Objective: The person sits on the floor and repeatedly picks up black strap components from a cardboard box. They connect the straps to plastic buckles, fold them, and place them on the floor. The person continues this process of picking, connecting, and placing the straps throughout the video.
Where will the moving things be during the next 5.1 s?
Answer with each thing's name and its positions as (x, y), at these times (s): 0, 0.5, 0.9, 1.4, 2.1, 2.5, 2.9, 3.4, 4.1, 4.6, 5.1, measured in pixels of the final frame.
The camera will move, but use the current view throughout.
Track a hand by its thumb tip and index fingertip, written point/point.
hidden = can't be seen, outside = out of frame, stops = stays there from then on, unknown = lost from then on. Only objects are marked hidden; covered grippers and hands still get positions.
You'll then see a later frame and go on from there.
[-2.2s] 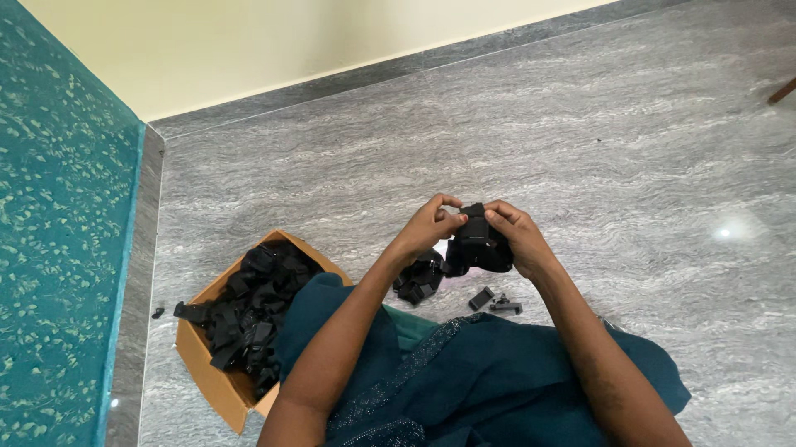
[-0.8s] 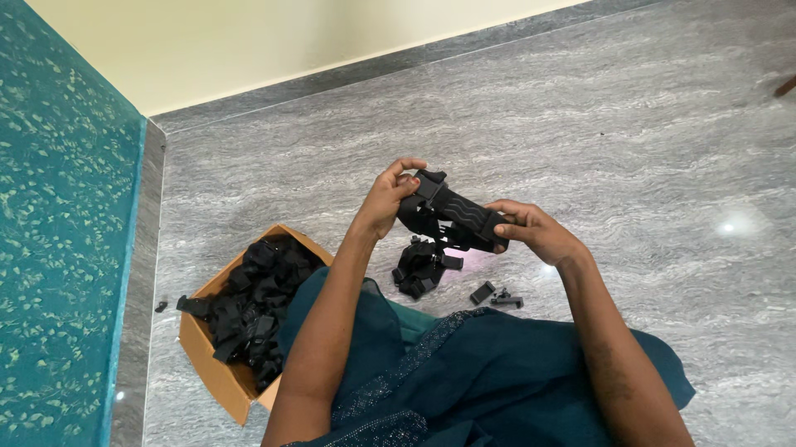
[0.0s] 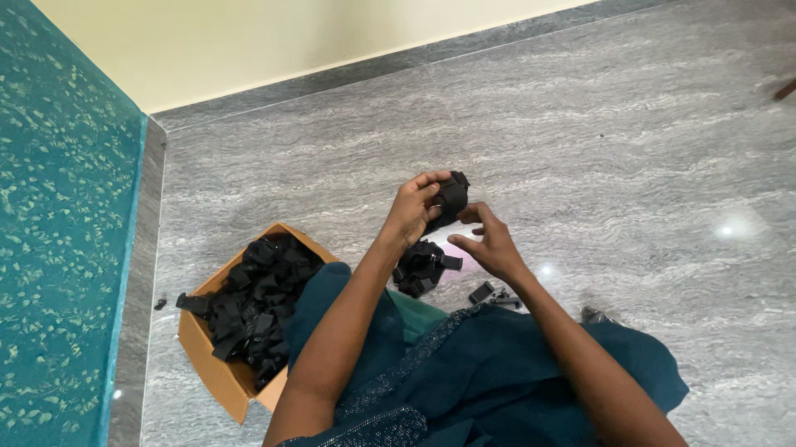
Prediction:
black elastic head strap: (448, 201) (455, 213) (451, 219) (447, 209) (492, 213) (483, 203) (492, 215) (474, 198) (506, 205) (506, 201) (493, 209)
left hand: (436, 187)/(448, 177) (444, 192)/(437, 175) (433, 185)/(424, 189) (416, 169)/(429, 179) (466, 212)/(463, 202) (439, 180)/(459, 186) (468, 198)/(479, 202) (417, 170)/(444, 162) (481, 240)/(481, 220) (480, 242)/(478, 225) (459, 205)/(449, 207)
right hand: (449, 238)/(462, 214) (470, 230)/(467, 218) (468, 234)/(462, 227) (472, 236)/(468, 202) (531, 187)/(518, 188) (538, 184)/(515, 193) (557, 185)/(525, 201) (516, 221)/(510, 168) (536, 187)/(532, 166) (536, 209)/(532, 169) (525, 196)/(522, 188)

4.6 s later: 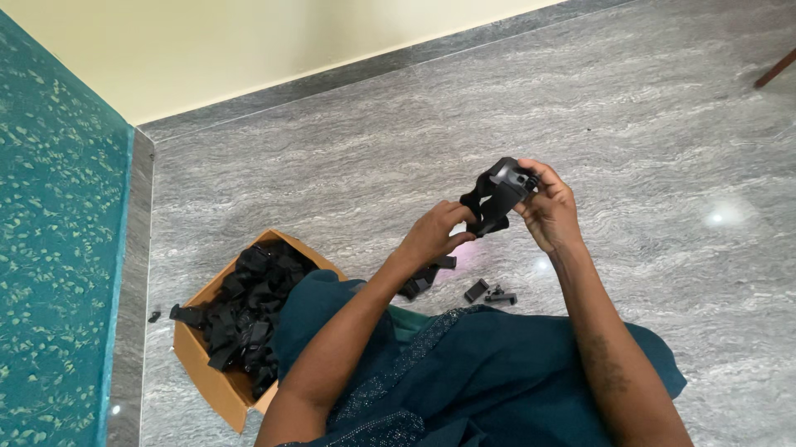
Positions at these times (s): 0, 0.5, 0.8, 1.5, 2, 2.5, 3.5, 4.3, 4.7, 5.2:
black elastic head strap: (498, 196) (485, 205) (469, 209) (474, 217) (460, 217) (311, 191) hidden hidden hidden hidden
black head strap with phone clamp: (423, 276) (423, 276) (423, 276) (423, 276) (423, 276) (423, 276) (426, 252) (428, 239) (447, 202) (416, 202)
left hand: (473, 238)/(471, 221) (451, 202)/(441, 205) (437, 188)/(430, 189) (470, 227)/(460, 195) (471, 222)/(462, 203) (315, 193)/(297, 181) (419, 277)/(423, 255) (422, 237)/(428, 234) (417, 193)/(423, 198) (411, 178)/(412, 180)
right hand: (527, 203)/(521, 163) (516, 190)/(513, 182) (509, 194)/(510, 189) (487, 213)/(489, 202) (482, 218)/(478, 204) (496, 210)/(493, 207) (457, 228)/(454, 217) (454, 227)/(450, 213) (464, 234)/(454, 180) (439, 242)/(438, 208)

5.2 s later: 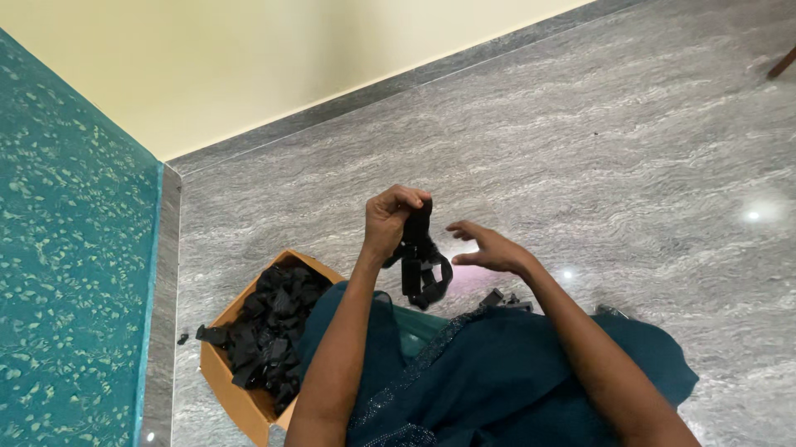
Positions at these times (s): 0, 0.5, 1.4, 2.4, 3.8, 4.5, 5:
black head strap with phone clamp: (418, 238) (447, 216) (496, 246) (455, 224) (454, 246) (453, 232) (452, 235)
left hand: (417, 204)/(418, 207) (430, 183)/(434, 185) (479, 228)/(474, 203) (456, 188)/(470, 195) (480, 217)/(473, 217) (460, 184)/(474, 188) (452, 187)/(474, 208)
right hand: (451, 263)/(448, 228) (440, 246)/(467, 212) (499, 197)/(497, 185) (494, 194)/(482, 218) (489, 191)/(503, 186) (494, 203)/(495, 173) (479, 226)/(493, 221)

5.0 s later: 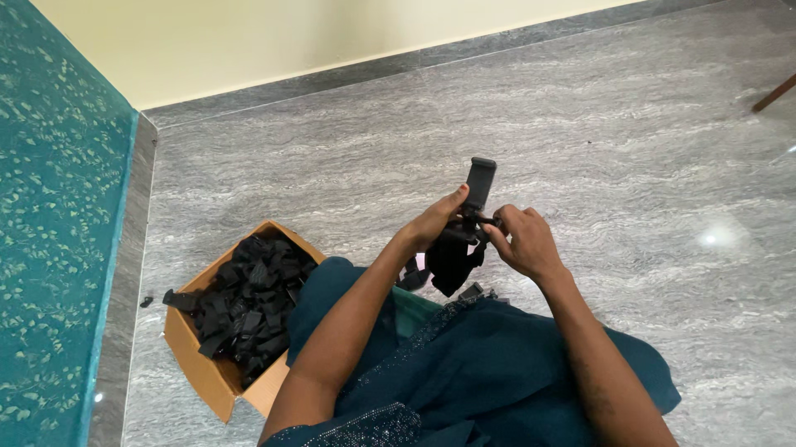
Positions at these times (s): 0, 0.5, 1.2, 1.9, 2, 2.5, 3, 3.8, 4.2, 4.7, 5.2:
left hand: (464, 185)/(481, 210) (471, 200)/(482, 200) (483, 233)/(493, 201) (477, 227)/(477, 200) (476, 227)/(474, 199) (473, 230)/(483, 188) (481, 227)/(475, 176) (455, 182)/(472, 190) (472, 195)/(469, 216) (463, 189)/(472, 212) (482, 212)/(475, 211)
right hand: (485, 228)/(499, 225) (483, 225)/(496, 227) (495, 208)/(490, 205) (492, 218)/(493, 208) (483, 227)/(487, 208) (487, 217)/(488, 210) (492, 210)/(492, 201) (485, 214)/(487, 194) (497, 221)/(488, 207) (491, 210)/(487, 211) (488, 211)/(487, 217)

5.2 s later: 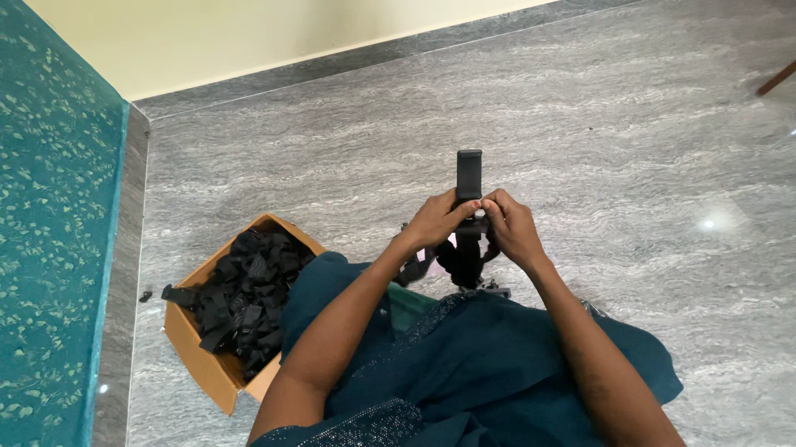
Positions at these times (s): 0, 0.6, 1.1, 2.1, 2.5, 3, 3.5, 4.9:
black head strap with phone clamp: (468, 230) (465, 233) (456, 239) (472, 231) (445, 210) (447, 229) (449, 222) (417, 205)
left hand: (478, 204)/(471, 202) (471, 198)/(465, 201) (473, 198)/(468, 202) (485, 205)/(462, 191) (432, 164)/(445, 181) (430, 171)/(448, 193) (436, 173)/(455, 201) (377, 152)/(400, 167)
right hand: (484, 202)/(483, 208) (474, 218)/(476, 211) (470, 220)/(477, 216) (481, 209)/(483, 210) (466, 222)/(462, 212) (469, 222)/(461, 206) (479, 209)/(480, 208) (450, 276)/(431, 263)

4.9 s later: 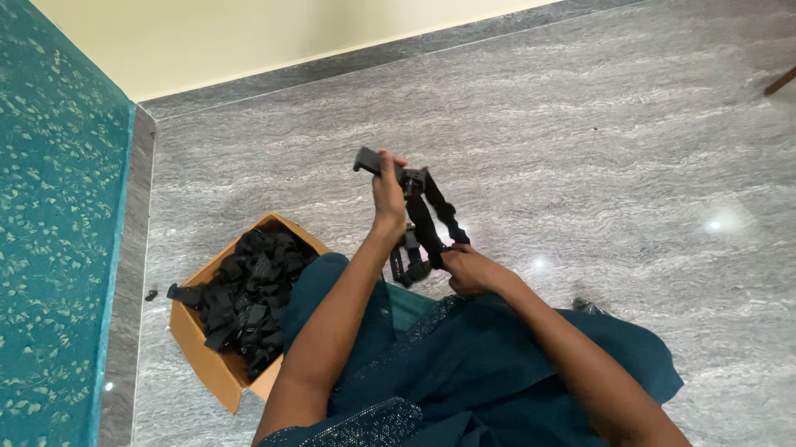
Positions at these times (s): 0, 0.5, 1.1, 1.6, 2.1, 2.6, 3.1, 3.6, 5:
black head strap with phone clamp: (420, 207) (450, 213) (429, 195) (428, 196) (431, 221) (444, 233) (452, 244) (450, 248) (444, 255)
left hand: (381, 155)/(404, 169) (410, 170)/(411, 175) (358, 150)/(353, 148) (363, 145)/(364, 141) (443, 181)/(436, 181) (462, 194)/(453, 193) (473, 206)/(452, 182) (474, 215)/(464, 197) (472, 221)/(466, 199)
right hand: (454, 278)/(435, 265) (517, 194)/(508, 200) (510, 191)/(493, 181) (519, 184)/(511, 177) (470, 216)/(469, 205) (461, 224)/(464, 215) (464, 230)/(468, 225) (458, 245)/(468, 250) (456, 243)/(460, 254)

